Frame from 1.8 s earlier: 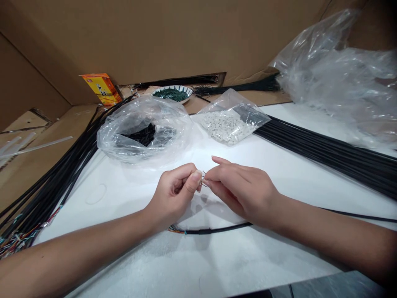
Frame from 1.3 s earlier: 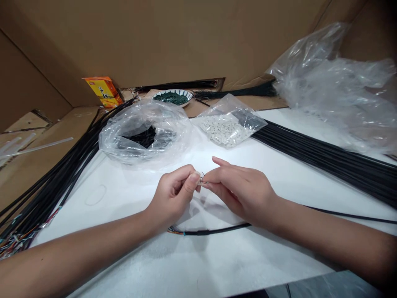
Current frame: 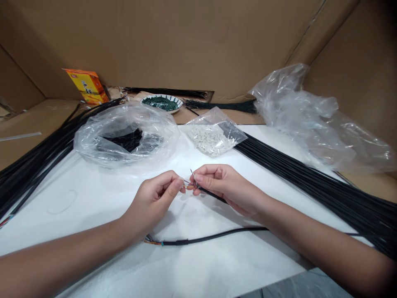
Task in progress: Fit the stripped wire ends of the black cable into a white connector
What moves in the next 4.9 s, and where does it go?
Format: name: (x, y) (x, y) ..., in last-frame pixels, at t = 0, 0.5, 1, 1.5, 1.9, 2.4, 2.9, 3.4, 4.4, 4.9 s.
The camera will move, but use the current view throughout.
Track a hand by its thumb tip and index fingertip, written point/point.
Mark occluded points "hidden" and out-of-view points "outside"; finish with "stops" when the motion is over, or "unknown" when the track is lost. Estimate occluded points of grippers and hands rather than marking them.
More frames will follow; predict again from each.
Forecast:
small white connector: (182, 181) (181, 180) (182, 181) (182, 184) (183, 184) (182, 183) (184, 184) (186, 187) stops
black cable with stripped wire ends: (210, 193) (209, 192) (193, 186) (190, 188) (191, 190) (211, 195) (209, 198) (210, 202) (212, 207) (197, 199)
right hand: (194, 178)/(192, 182) (193, 185)/(194, 177) (191, 188)/(190, 186) (191, 187)/(189, 193) (189, 191)/(189, 193) (192, 185)/(190, 185) (192, 191)/(191, 191) (194, 196)/(199, 195) (194, 199)/(198, 198) (196, 192)/(200, 198)

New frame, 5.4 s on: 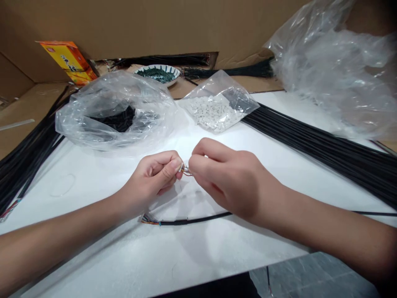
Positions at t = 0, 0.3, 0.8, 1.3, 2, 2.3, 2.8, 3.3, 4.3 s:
black cable with stripped wire ends: (189, 172) (185, 169) (185, 169) (184, 170) (201, 170) stops
left hand: (183, 161)/(178, 179) (182, 161)/(175, 179) (181, 159)/(177, 178) (181, 163)/(179, 178) (180, 165)/(184, 179) (180, 163)/(183, 178) (181, 167)/(186, 178) (180, 168)/(182, 182) (180, 165)/(180, 182)
right hand: (197, 173)/(195, 179) (190, 177)/(186, 187) (194, 186)/(186, 181) (193, 189)/(188, 183) (195, 198)/(183, 183) (196, 202)/(184, 186) (192, 202)/(184, 185) (193, 204)/(184, 186) (192, 203)/(180, 182)

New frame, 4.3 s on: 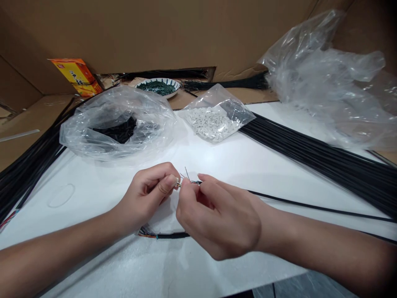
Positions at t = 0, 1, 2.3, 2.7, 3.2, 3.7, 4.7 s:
black cable with stripped wire ends: (197, 183) (197, 184) (183, 185) (182, 187) (183, 188) (184, 184) (187, 178)
left hand: (178, 176)/(178, 193) (179, 179)/(178, 195) (180, 177)/(176, 195) (178, 176)/(171, 197) (183, 179)/(173, 195) (176, 167)/(175, 188) (188, 169)/(183, 185)
right hand: (189, 216)/(178, 194) (190, 215)/(176, 198) (191, 187)/(188, 184) (185, 187)/(187, 189) (185, 187)/(190, 192) (185, 179)/(187, 183) (187, 172)/(189, 173)

